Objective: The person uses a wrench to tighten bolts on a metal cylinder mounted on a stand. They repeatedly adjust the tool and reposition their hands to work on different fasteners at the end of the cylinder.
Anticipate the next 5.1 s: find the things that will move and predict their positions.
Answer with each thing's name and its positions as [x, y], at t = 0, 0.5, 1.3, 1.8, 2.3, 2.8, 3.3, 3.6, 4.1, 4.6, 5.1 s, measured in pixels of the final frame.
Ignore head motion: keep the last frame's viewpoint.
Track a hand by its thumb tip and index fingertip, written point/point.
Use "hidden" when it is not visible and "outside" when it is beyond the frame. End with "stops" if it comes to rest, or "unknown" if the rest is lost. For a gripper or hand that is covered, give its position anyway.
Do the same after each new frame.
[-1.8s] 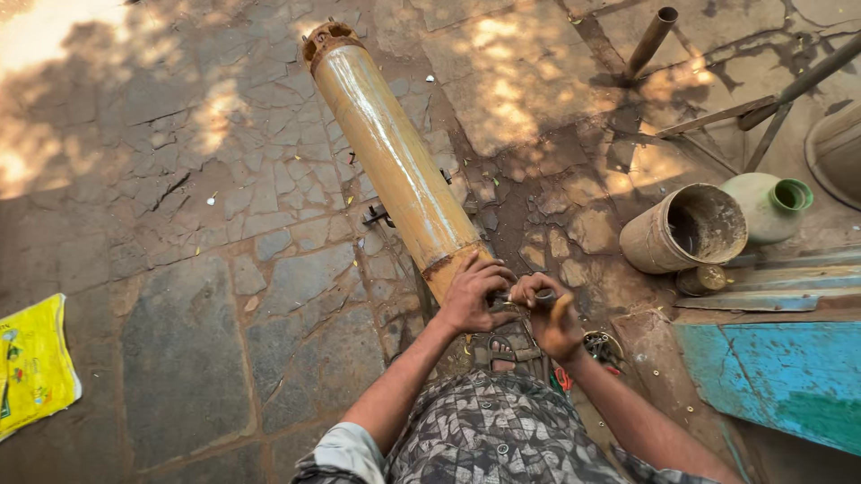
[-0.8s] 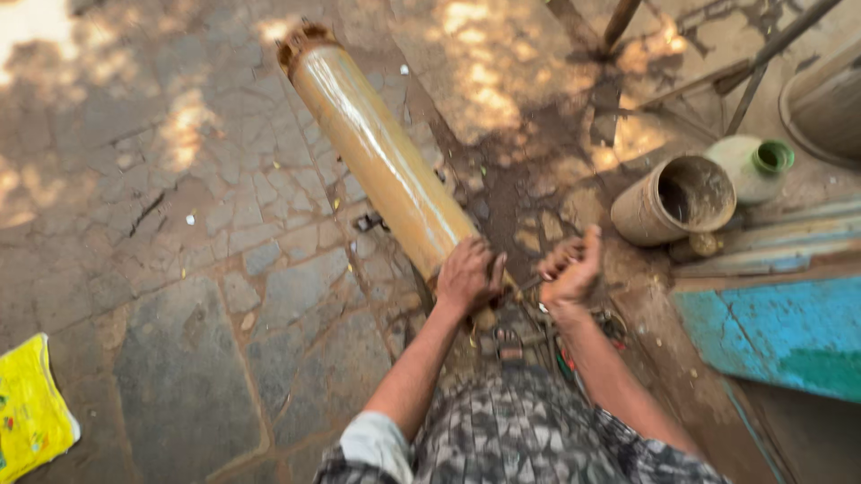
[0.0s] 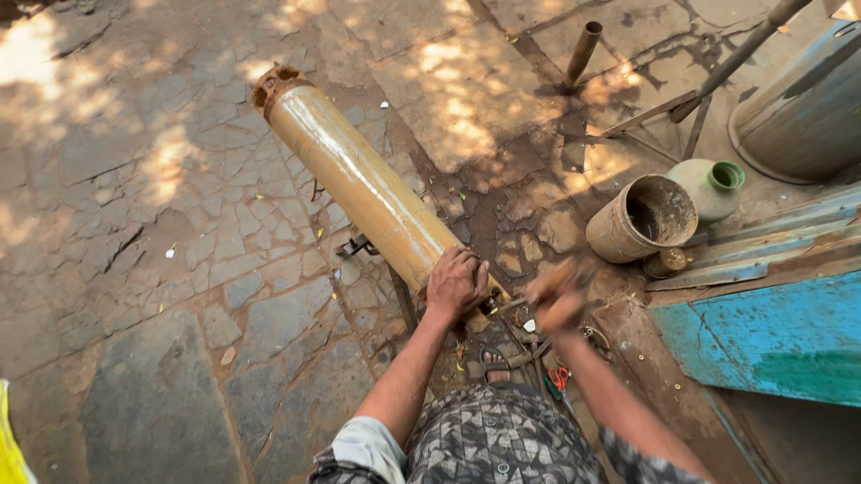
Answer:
silver metal wrench: [535, 293] [549, 269] [529, 290] [542, 267] [509, 311] [553, 284] [544, 268] [556, 267] [549, 268] [547, 268] [509, 304]
right hand: [578, 264]/[553, 281] [559, 256]/[542, 281] [535, 270]/[526, 290] [552, 254]/[537, 283] [525, 274]/[517, 282] [549, 266]/[537, 286] [556, 251]/[542, 279] [556, 251]/[543, 278] [561, 244]/[552, 271] [547, 245]/[539, 268] [527, 262]/[516, 284]

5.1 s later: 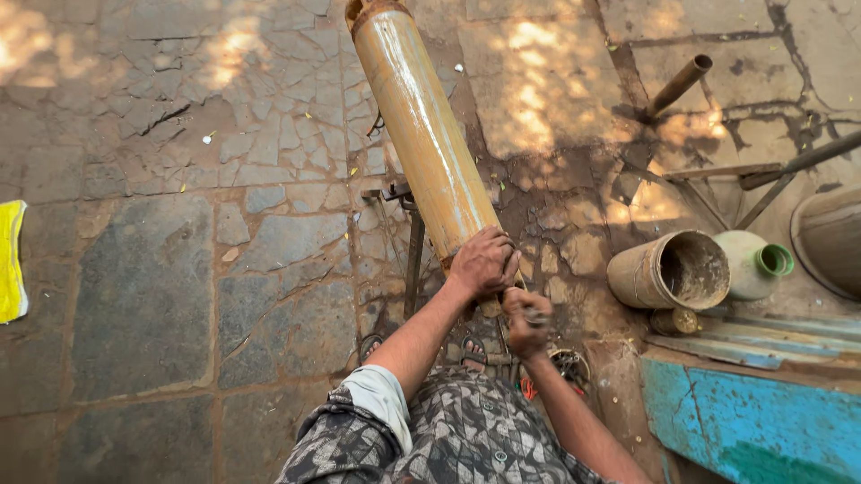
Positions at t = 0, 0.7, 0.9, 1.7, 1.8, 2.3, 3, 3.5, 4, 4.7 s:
silver metal wrench: [527, 311] [565, 290] [586, 289] [577, 283] [553, 309] [553, 316] [537, 312] [586, 285] [570, 287] [575, 287]
right hand: [561, 275]/[540, 293] [571, 270]/[556, 292] [572, 271]/[557, 295] [567, 276]/[557, 297] [551, 282]/[543, 296] [560, 272]/[550, 295] [549, 274]/[543, 296] [563, 274]/[556, 297] [561, 279]/[550, 299] [565, 278]/[557, 302]

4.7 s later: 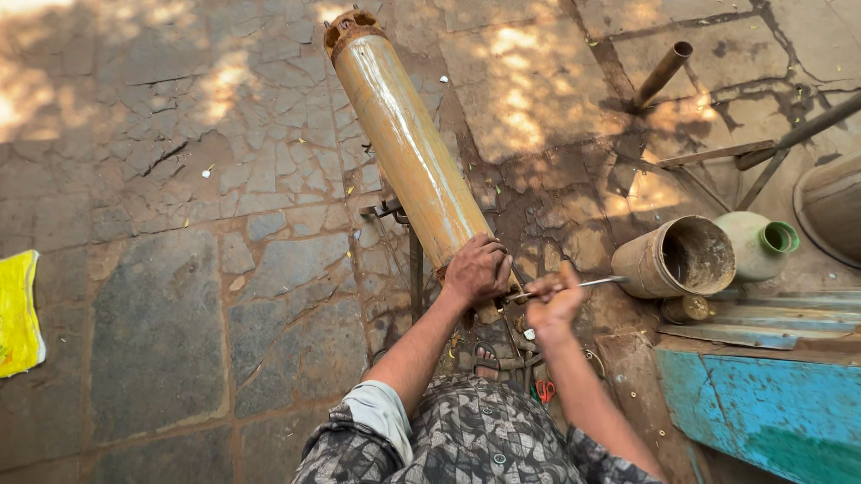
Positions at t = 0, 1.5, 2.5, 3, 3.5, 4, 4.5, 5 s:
silver metal wrench: [569, 288] [561, 284] [576, 282] [570, 286] [564, 285] [565, 283] [506, 319] [557, 344]
right hand: [559, 279]/[553, 303] [554, 282]/[549, 303] [557, 274]/[553, 297] [563, 276]/[560, 296] [559, 275]/[558, 294] [556, 267]/[557, 290] [514, 296]/[517, 312] [552, 310]/[535, 316]

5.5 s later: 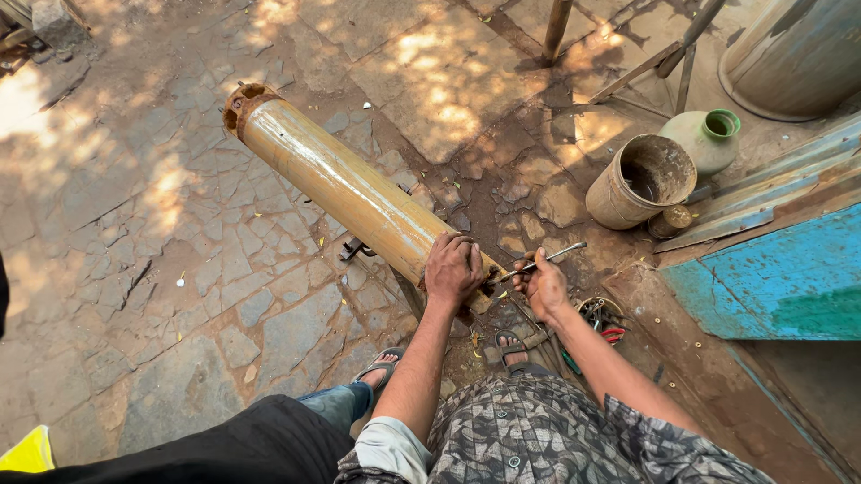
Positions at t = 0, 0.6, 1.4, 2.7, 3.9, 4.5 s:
silver metal wrench: [541, 262] [539, 257] [526, 318] [538, 283] [545, 254] [531, 279]
right hand: [547, 261]/[531, 270] [539, 260]/[525, 272] [513, 292]/[506, 295] [524, 276]/[515, 287] [537, 263]/[526, 280] [504, 290]/[508, 307]

